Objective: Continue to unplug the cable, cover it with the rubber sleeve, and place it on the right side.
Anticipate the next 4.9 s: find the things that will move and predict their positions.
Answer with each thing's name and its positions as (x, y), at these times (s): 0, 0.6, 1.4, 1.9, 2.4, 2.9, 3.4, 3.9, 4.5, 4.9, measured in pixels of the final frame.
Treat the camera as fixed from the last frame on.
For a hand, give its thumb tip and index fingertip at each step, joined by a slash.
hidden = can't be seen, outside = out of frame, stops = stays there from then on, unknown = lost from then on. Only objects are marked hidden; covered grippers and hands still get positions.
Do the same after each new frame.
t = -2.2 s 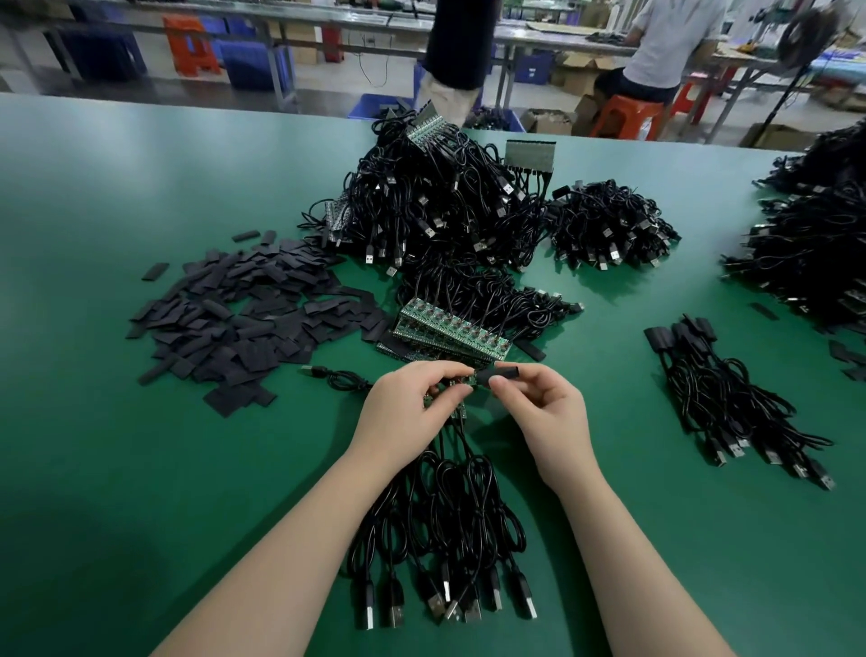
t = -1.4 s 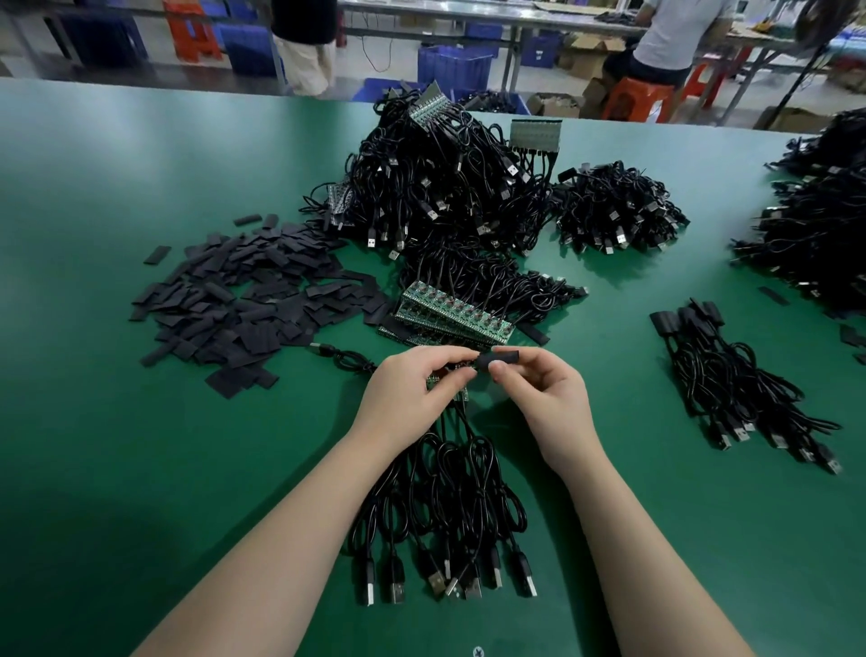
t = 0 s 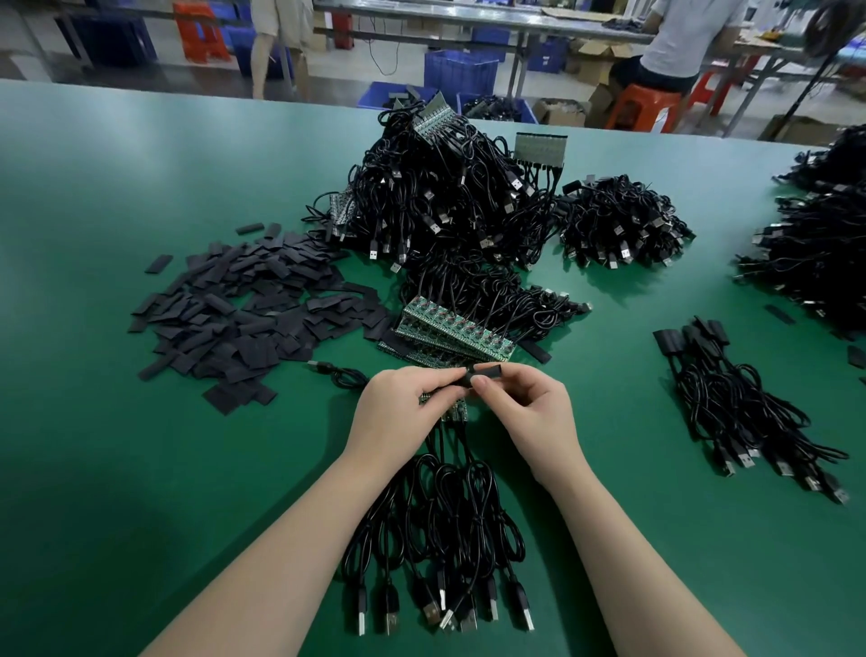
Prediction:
coiled black USB cable: (352, 379) (354, 382) (350, 385) (352, 386) (346, 387) (343, 389) (341, 387) (346, 388) (350, 389) (386, 390)
black rubber sleeve: (484, 373) (490, 375) (489, 380) (489, 381) (477, 370) (469, 371) (469, 368) (473, 370) (484, 376) (516, 366)
left hand: (460, 388)/(463, 365) (468, 388)/(466, 369) (459, 390)/(468, 374) (462, 392)/(472, 373) (457, 382)/(460, 360) (453, 386)/(454, 364) (453, 384)/(454, 360) (463, 385)/(458, 344) (465, 393)/(471, 364) (464, 389)/(470, 375)
right hand: (473, 379)/(472, 370) (475, 382)/(473, 375) (473, 385)/(472, 382) (474, 389)/(474, 395) (475, 387)/(485, 350) (470, 388)/(480, 345) (470, 388)/(480, 345) (477, 393)/(488, 342) (472, 387)/(471, 401) (471, 388)/(466, 386)

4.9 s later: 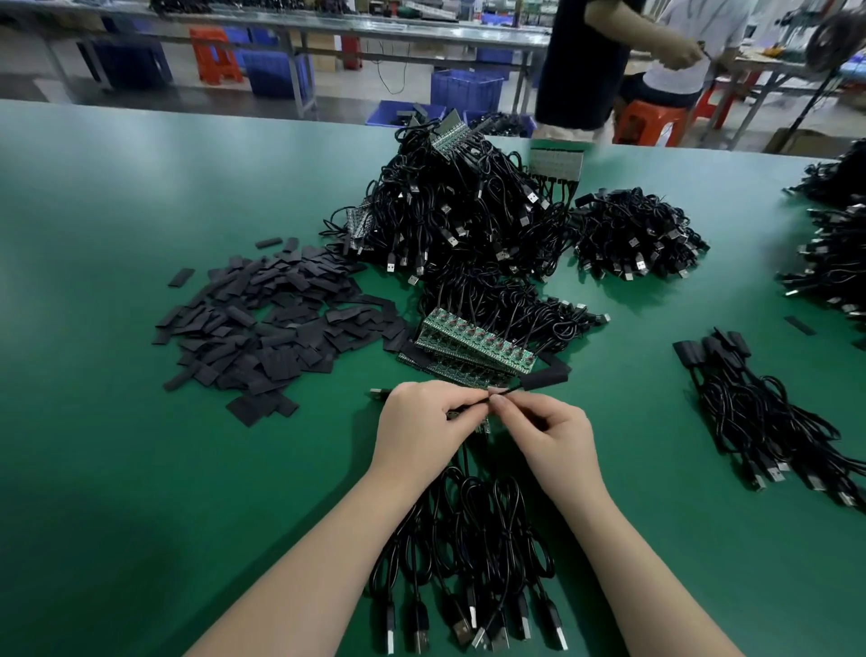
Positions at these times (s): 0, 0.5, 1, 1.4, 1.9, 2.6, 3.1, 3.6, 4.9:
coiled black USB cable: (413, 402) (682, 359) (702, 416) (715, 416) stops
black rubber sleeve: (543, 378) (771, 265) (634, 362) (669, 356) stops
circuit board strip with attached USB cables: (463, 528) (463, 528) (463, 528) (462, 526) (462, 522) (464, 513) (458, 517) (442, 524) (440, 527)
coiled black USB cable: hidden hidden hidden hidden hidden hidden (542, 513) (559, 486) (579, 498)
left hand: (486, 402)/(492, 387) (456, 368)/(451, 329) (448, 368)/(453, 340) (471, 388)/(463, 399) (464, 383)/(476, 379) (470, 391)/(446, 344) (457, 392)/(455, 360) (495, 428)/(498, 421) (505, 452)/(473, 459)
right hand: (494, 401)/(490, 398) (715, 304)/(697, 310) (670, 395)/(662, 374) (523, 404)/(524, 407) (477, 409)/(475, 416) (491, 393)/(489, 388) (500, 422)/(509, 397) (581, 408)/(581, 385) (605, 419)/(603, 400)

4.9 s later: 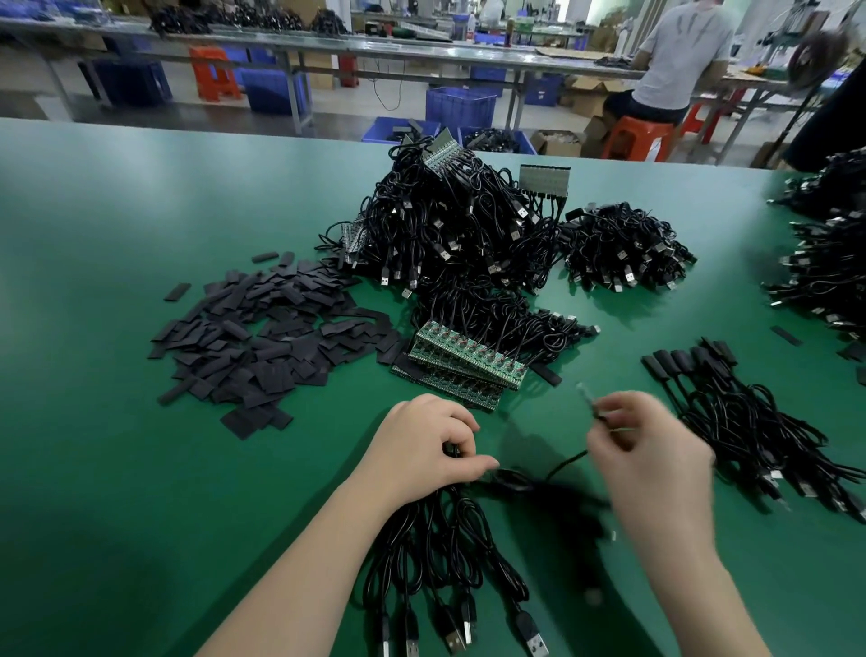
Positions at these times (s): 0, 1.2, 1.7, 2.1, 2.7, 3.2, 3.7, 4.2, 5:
circuit board strip with attached USB cables: (433, 539) (455, 530) stops
coiled black USB cable: (568, 508) (439, 386) (418, 426) (381, 432) (363, 438) stops
black rubber sleeve: hidden hidden hidden (339, 306) (491, 390) (504, 398) stops
left hand: (496, 463)/(465, 470) (368, 394)/(369, 397) (350, 320)/(342, 300) (330, 304)/(338, 303) (481, 397)/(502, 372) (492, 426)/(508, 387) (487, 407)/(500, 383) stops
right hand: (593, 430)/(591, 411) (518, 369)/(522, 355) (488, 434)/(489, 425) (462, 403)/(458, 397) (482, 418)/(486, 405) (496, 403)/(503, 404) (495, 407)/(498, 384) stops

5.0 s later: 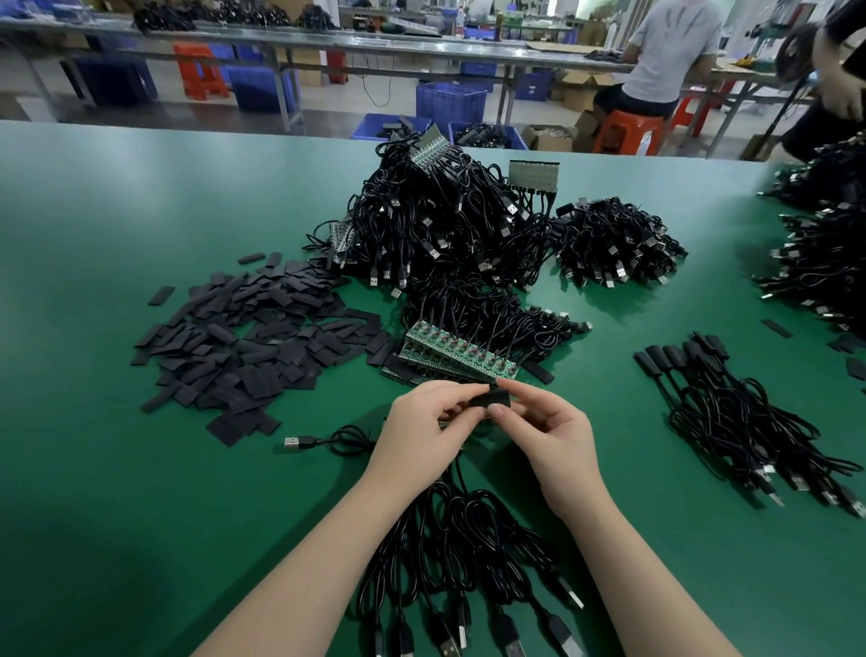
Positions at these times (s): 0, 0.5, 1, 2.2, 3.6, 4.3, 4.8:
black rubber sleeve: (491, 397) (491, 401) (493, 402) (488, 407) (493, 404) (531, 390) (532, 392)
left hand: (479, 410)/(491, 381) (480, 413)/(501, 374) (485, 415)/(501, 374) (476, 425)/(498, 385) (476, 425)/(497, 377) (501, 433)/(482, 395) (479, 403)/(483, 384)
right hand: (488, 408)/(494, 380) (485, 414)/(494, 386) (485, 414)/(494, 387) (484, 412)/(480, 406) (478, 419)/(491, 405) (527, 389)/(527, 389) (519, 395)/(524, 389)

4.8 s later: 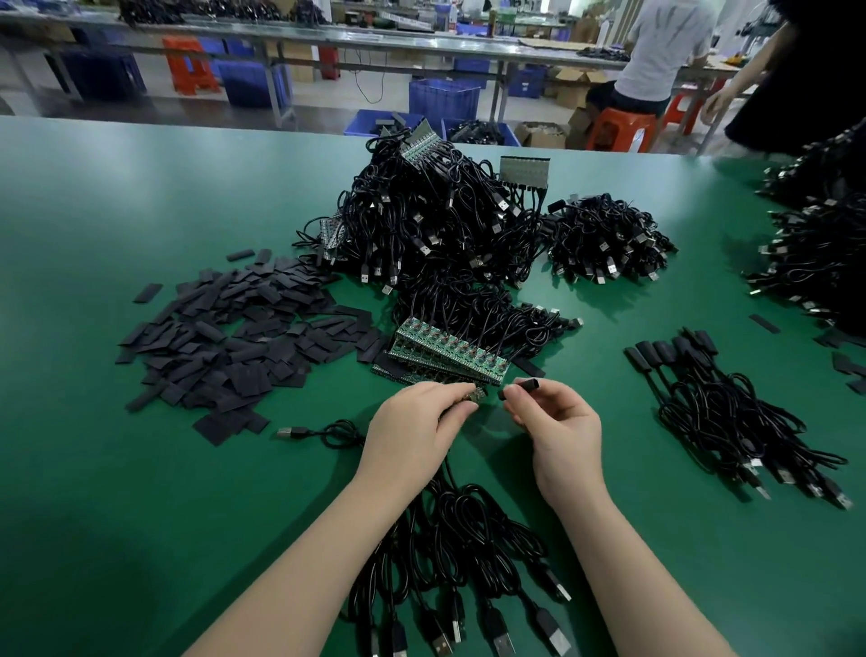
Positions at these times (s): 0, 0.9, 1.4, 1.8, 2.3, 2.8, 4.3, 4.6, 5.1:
coiled black USB cable: (344, 435) (348, 429) (349, 428) (352, 426) (354, 423) (357, 423) (368, 423) stops
black rubber sleeve: (521, 387) (511, 393) (510, 393) (512, 394) (514, 389) (515, 390) (507, 389) (504, 389) (499, 388)
left hand: (469, 399)/(473, 380) (472, 403)/(485, 386) (473, 408)/(484, 389) (478, 410)/(491, 389) (476, 419)/(479, 387) (479, 418)/(481, 393) (476, 405)/(481, 390) stops
right hand: (508, 391)/(514, 384) (495, 401)/(502, 389) (492, 403)/(501, 395) (496, 402)/(501, 393) (499, 396)/(502, 386) (504, 397)/(504, 386) (495, 398)/(500, 394) (486, 400)/(493, 394) (476, 399)/(482, 411)

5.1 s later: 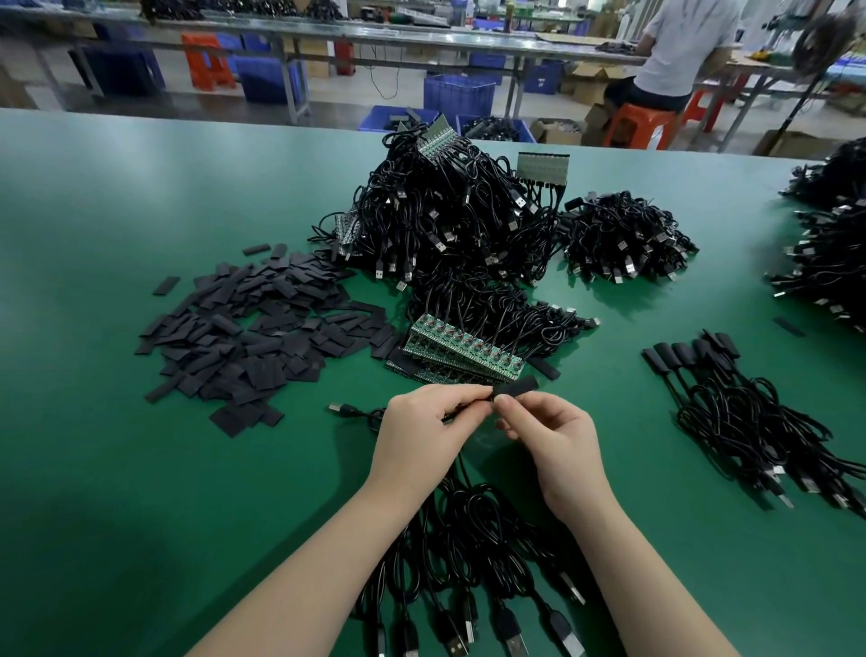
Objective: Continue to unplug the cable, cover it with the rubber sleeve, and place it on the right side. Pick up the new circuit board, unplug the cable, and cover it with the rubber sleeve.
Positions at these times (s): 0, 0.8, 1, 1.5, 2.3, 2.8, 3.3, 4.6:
coiled black USB cable: (379, 420) (382, 420) (383, 421) (380, 418) (375, 420) (381, 419) (442, 419) (696, 423)
black rubber sleeve: (516, 387) (521, 384) (523, 384) (516, 384) (501, 384) (510, 392) (554, 386) (658, 360)
left hand: (485, 403)/(491, 387) (487, 405)/(497, 388) (488, 408)/(500, 393) (478, 405)/(491, 388) (483, 402)/(487, 383) (482, 411)/(491, 391) (493, 413)/(495, 377) (420, 395)/(457, 366)
right hand: (492, 398)/(497, 411) (498, 398)/(496, 397) (499, 398)/(495, 396) (493, 399)/(491, 392) (535, 391)/(526, 374) (516, 398)/(522, 369) (523, 390)/(517, 402) (445, 433)/(462, 433)

